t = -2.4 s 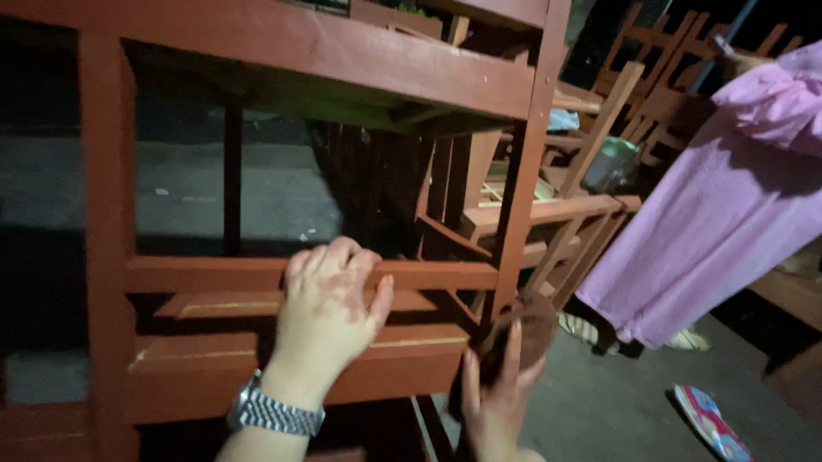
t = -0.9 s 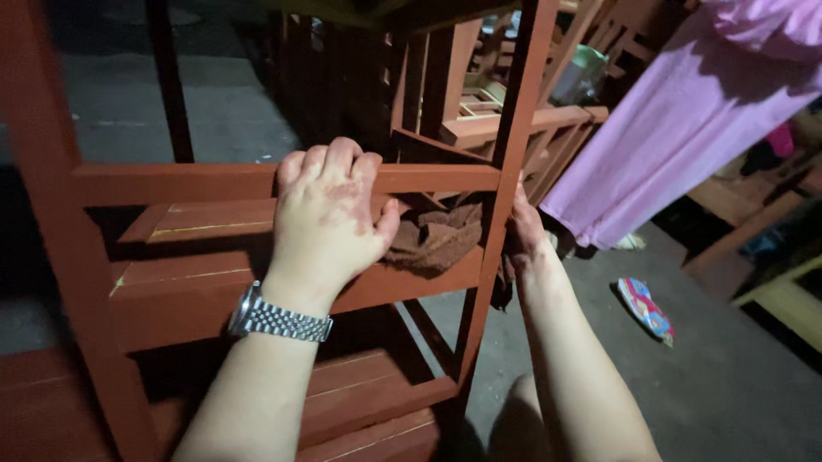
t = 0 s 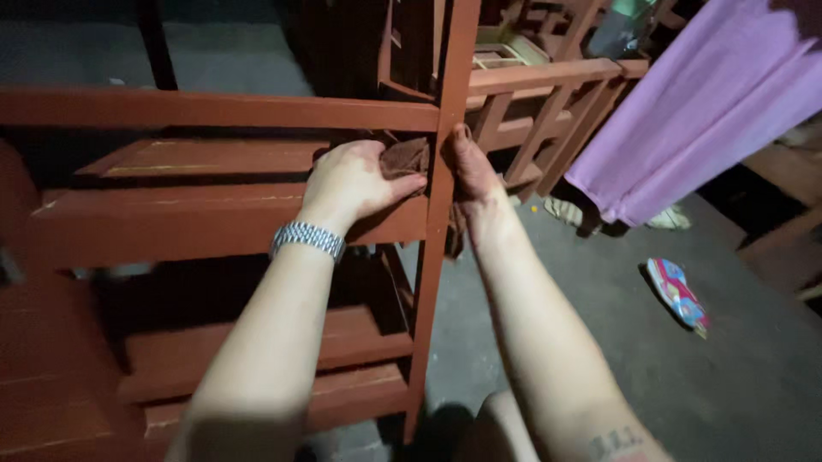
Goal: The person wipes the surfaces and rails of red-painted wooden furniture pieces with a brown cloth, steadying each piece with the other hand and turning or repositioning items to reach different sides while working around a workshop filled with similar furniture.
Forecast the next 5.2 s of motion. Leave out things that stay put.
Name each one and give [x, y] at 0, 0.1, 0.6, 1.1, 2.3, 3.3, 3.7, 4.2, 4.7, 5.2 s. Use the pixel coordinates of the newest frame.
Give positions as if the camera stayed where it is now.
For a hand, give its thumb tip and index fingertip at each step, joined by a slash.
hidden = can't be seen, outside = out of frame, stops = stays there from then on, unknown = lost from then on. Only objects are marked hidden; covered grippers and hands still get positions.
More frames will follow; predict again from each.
brown cloth: [411, 164] [410, 161] [407, 167] [459, 150] [448, 179] [442, 179] [422, 239] [398, 192] [153, 205] [446, 205]
left hand: [423, 184]/[382, 160] [419, 177]/[386, 145] [395, 138]/[381, 148] [424, 135]/[417, 152] [421, 159]/[412, 168] [402, 152]/[404, 135] [124, 237]/[97, 221] [93, 268]/[22, 239] [103, 274]/[99, 252] [94, 282]/[76, 250]
right hand: [465, 128]/[424, 123] [465, 121]/[430, 117] [469, 104]/[431, 108] [500, 128]/[465, 126] [464, 139]/[434, 135] [458, 184]/[454, 164] [408, 264]/[419, 232] [359, 226]/[370, 182] [56, 264]/[17, 205] [450, 245]/[429, 201]

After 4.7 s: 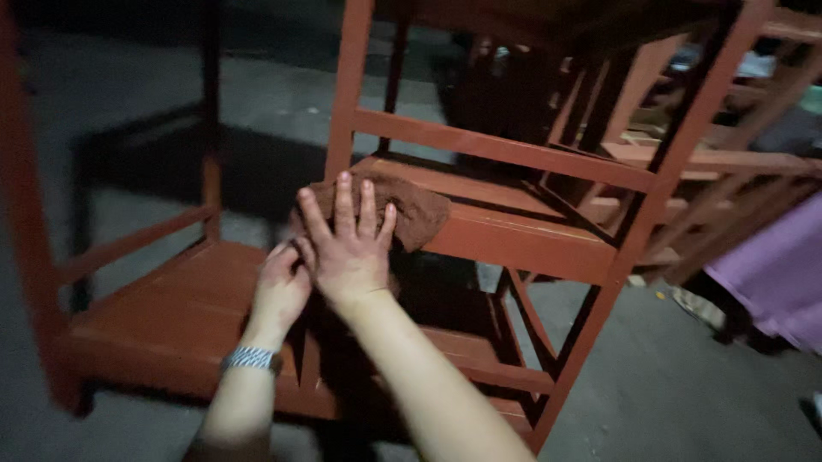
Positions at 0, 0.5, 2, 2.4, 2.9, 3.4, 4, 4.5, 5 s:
brown cloth: [379, 213] [616, 271] [354, 287] [330, 345] [316, 353] [325, 361] [346, 347] [368, 367] [507, 398]
left hand: [314, 257]/[313, 240] [318, 261]/[313, 234] [245, 290]/[270, 289] [279, 331]/[288, 319] [327, 318]/[306, 304] [327, 315]/[305, 295] [335, 314]/[315, 299] [330, 317]/[310, 302] [329, 316]/[311, 305]
right hand: [306, 241]/[307, 194] [609, 311]/[600, 263] [343, 306]/[348, 277] [301, 390]/[335, 322] [310, 387]/[337, 323] [334, 384]/[353, 340] [347, 369]/[356, 325] [381, 383]/[389, 337] [517, 398]/[519, 366]

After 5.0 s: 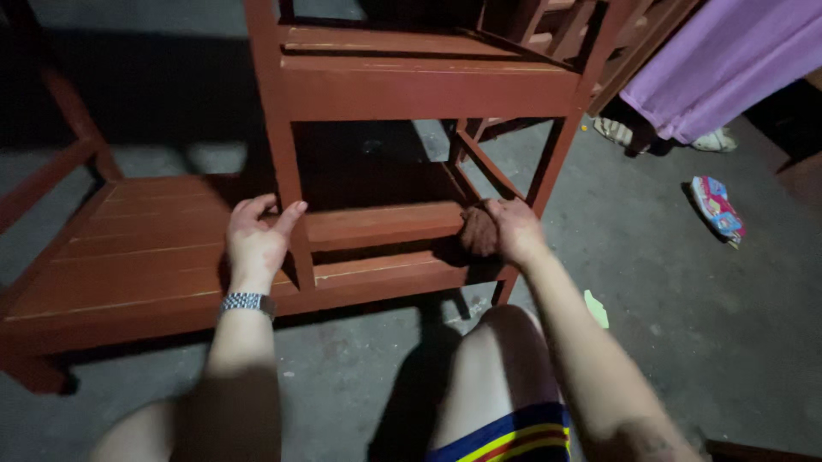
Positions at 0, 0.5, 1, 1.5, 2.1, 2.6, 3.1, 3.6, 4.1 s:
brown cloth: [480, 234] [320, 241] [338, 269] [344, 300] [417, 242] [447, 262] [430, 247] [467, 251] [508, 256]
left hand: [302, 208]/[277, 203] [299, 207]/[273, 205] [304, 207]/[277, 205] [307, 208]/[277, 203] [301, 209]/[274, 203] [296, 211]/[277, 209] [294, 214]/[268, 207] [293, 209]/[271, 207] [309, 219]/[307, 233]
right hand: [488, 231]/[487, 205] [327, 263]/[327, 222] [383, 264]/[346, 246] [387, 295]/[349, 273] [468, 236]/[446, 219] [423, 238]/[408, 232] [472, 232]/[440, 214] [511, 240]/[480, 213] [550, 246]/[524, 231]

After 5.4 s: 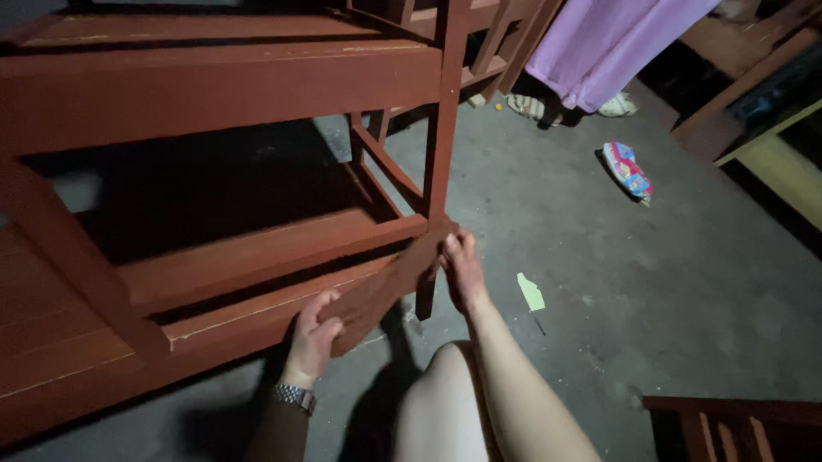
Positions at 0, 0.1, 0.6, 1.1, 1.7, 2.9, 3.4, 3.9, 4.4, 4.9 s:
brown cloth: [388, 285] [389, 287] [411, 264] [414, 262] [402, 265] [422, 259] [426, 243] [433, 250] [358, 245] [136, 324]
left hand: [343, 318]/[348, 303] [350, 315]/[349, 295] [389, 290]/[381, 259] [389, 279]/[377, 254] [387, 275]/[374, 252] [430, 284]/[404, 237] [425, 272]/[394, 236] [413, 283]/[406, 262] [325, 289]/[314, 274] [69, 374]/[79, 339]
right hand: [449, 240]/[451, 227] [457, 226]/[438, 214] [453, 203]/[425, 206] [471, 206]/[435, 206] [459, 203]/[443, 209] [456, 207]/[431, 212] [467, 205]/[435, 202] [478, 206]/[460, 204] [353, 227]/[368, 191] [170, 233]/[188, 218]

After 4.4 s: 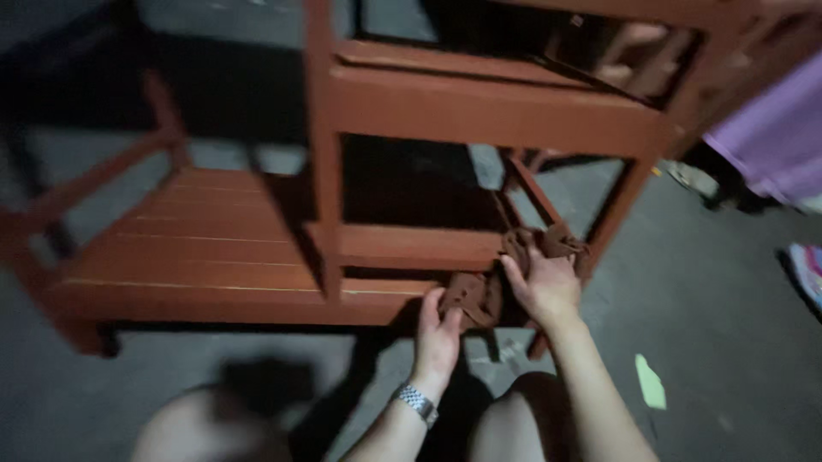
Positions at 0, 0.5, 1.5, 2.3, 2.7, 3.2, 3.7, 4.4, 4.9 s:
brown cloth: [501, 276] [319, 280] [340, 206] [321, 140] [354, 149] [378, 269] [407, 213] [436, 210] [219, 258]
left hand: [458, 305]/[450, 289] [275, 300]/[280, 276] [325, 213]/[292, 180] [294, 125]/[318, 113] [342, 143]/[354, 151] [334, 258]/[367, 247] [357, 237]/[382, 229] [188, 235]/[195, 220] [93, 246]/[93, 240]
right hand: [503, 258]/[526, 229] [363, 218]/[374, 210] [349, 191]/[351, 175] [312, 157]/[316, 135] [344, 174]/[350, 147] [355, 289]/[369, 267] [379, 207]/[401, 218] [409, 203]/[418, 209] [253, 254]/[240, 232]

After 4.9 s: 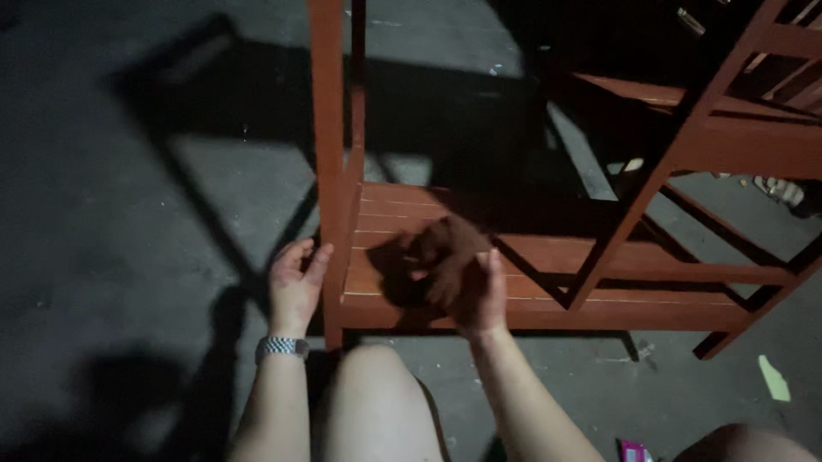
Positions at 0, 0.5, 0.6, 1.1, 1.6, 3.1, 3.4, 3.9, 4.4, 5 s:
brown cloth: [450, 261] [389, 288] [387, 288] [377, 285] [379, 290] [382, 282] [368, 278] [378, 291] [385, 275] [338, 221]
left hand: [328, 250]/[316, 244] [342, 258]/[325, 255] [338, 255]/[321, 250] [329, 247]/[314, 245] [322, 240]/[309, 240] [325, 239]/[311, 238] [324, 236]/[311, 237] [325, 236]/[313, 235] [307, 225]/[306, 221] [316, 250]/[308, 238]
right hand: [496, 258]/[455, 238] [390, 228]/[354, 237] [383, 233]/[347, 235] [371, 236]/[339, 240] [342, 245]/[329, 258] [398, 238]/[363, 240] [357, 206]/[322, 227] [357, 239]/[343, 243] [405, 246]/[373, 241] [318, 222]/[324, 210]

